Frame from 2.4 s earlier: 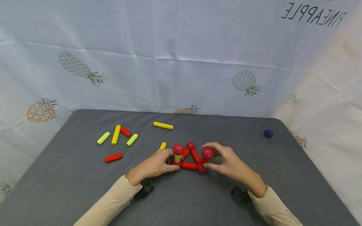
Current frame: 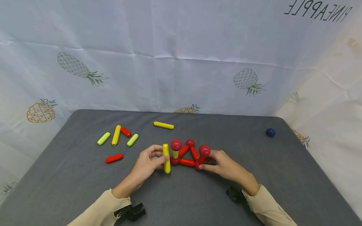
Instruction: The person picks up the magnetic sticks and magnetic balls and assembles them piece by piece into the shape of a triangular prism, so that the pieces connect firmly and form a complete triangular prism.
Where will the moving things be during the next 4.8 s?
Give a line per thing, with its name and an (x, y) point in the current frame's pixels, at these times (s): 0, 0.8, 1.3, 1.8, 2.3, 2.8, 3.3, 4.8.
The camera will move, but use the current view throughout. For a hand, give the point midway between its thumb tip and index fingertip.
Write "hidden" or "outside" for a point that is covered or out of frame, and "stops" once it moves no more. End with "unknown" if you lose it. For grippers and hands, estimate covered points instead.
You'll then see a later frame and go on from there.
long yellow magnetic stick: (166, 158) (184, 162) (187, 160) (188, 157) stops
left hand: (167, 155) (183, 163) (186, 161) (178, 153) (178, 155) (171, 156) (162, 147) (136, 141)

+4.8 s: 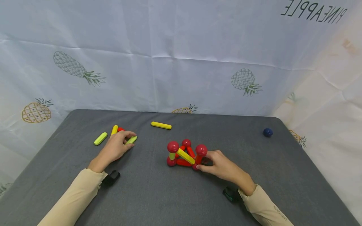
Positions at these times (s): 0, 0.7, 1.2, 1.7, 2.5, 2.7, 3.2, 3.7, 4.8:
short lime green magnetic stick: (131, 140) (134, 140) (139, 141) (147, 141) (163, 133) (167, 133) (180, 136) (187, 143) (188, 149)
left hand: (133, 141) (135, 140) (140, 143) (148, 142) (164, 136) (169, 135) (181, 139) (189, 147) (189, 151)

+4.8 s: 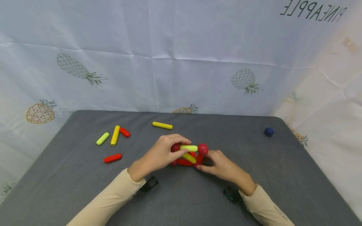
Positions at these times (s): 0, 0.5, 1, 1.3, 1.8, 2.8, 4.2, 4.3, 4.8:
long yellow magnetic stick: (189, 158) (189, 156) (192, 155) (194, 153) (195, 153) (195, 153) hidden hidden (190, 151)
short lime green magnetic stick: (189, 148) (190, 148) (193, 147) (196, 145) (196, 145) (196, 145) (197, 144) (197, 144) (194, 145)
short red magnetic stick: (113, 158) (113, 158) (113, 158) (113, 158) (113, 158) hidden (120, 159) (122, 158) (133, 157)
left hand: (190, 150) (177, 143) (167, 143) (163, 143) (151, 144) (129, 151) (124, 160) (127, 160) (136, 158)
right hand: (196, 164) (197, 161) (200, 159) (204, 157) (207, 162) (189, 171) (194, 176) stops

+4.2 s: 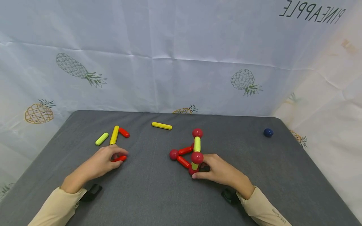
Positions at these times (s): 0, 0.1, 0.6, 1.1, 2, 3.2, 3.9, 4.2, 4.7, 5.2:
short red magnetic stick: (119, 159) (122, 158) (133, 157) (144, 154) (166, 155) (174, 160) stops
left hand: (124, 161) (126, 161) (135, 159) (145, 158) (168, 158) (176, 165) (176, 169) stops
right hand: (193, 176) (193, 176) (194, 175) (196, 174) (196, 173) (196, 169) (201, 163) (212, 155) (230, 142) (241, 137)

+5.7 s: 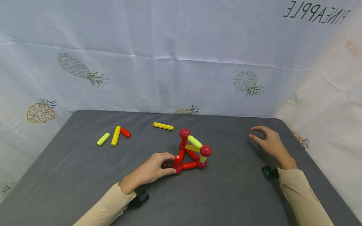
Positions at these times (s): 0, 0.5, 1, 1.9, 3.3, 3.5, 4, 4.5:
blue magnetic ball: (270, 134) (270, 134) (266, 135) (250, 129) (225, 133) (221, 134) (210, 138) (190, 147)
right hand: (253, 133) (263, 132) (265, 135) (248, 128) (223, 134) (219, 136) (206, 142) (187, 152)

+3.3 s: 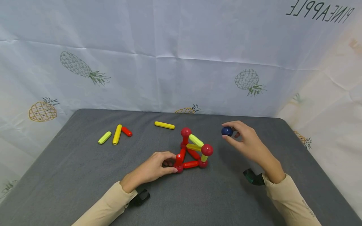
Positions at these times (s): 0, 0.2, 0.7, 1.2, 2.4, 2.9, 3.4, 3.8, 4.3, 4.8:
red magnetic ball-and-stick frame: (192, 154) (192, 154) (192, 154) (188, 157) (185, 163) (191, 154) stops
blue magnetic ball: (227, 132) (223, 133) (211, 137) (192, 146) (180, 153) (180, 153) (180, 153) (179, 155) (178, 153) (176, 152)
left hand: (179, 169) (179, 169) (179, 169) (179, 169) (178, 169) (180, 168) (180, 169) (180, 167) (173, 164) (169, 146)
right hand: (224, 133) (221, 135) (207, 141) (188, 151) (176, 157) (195, 148) (201, 158) (201, 167) (199, 167) (198, 169)

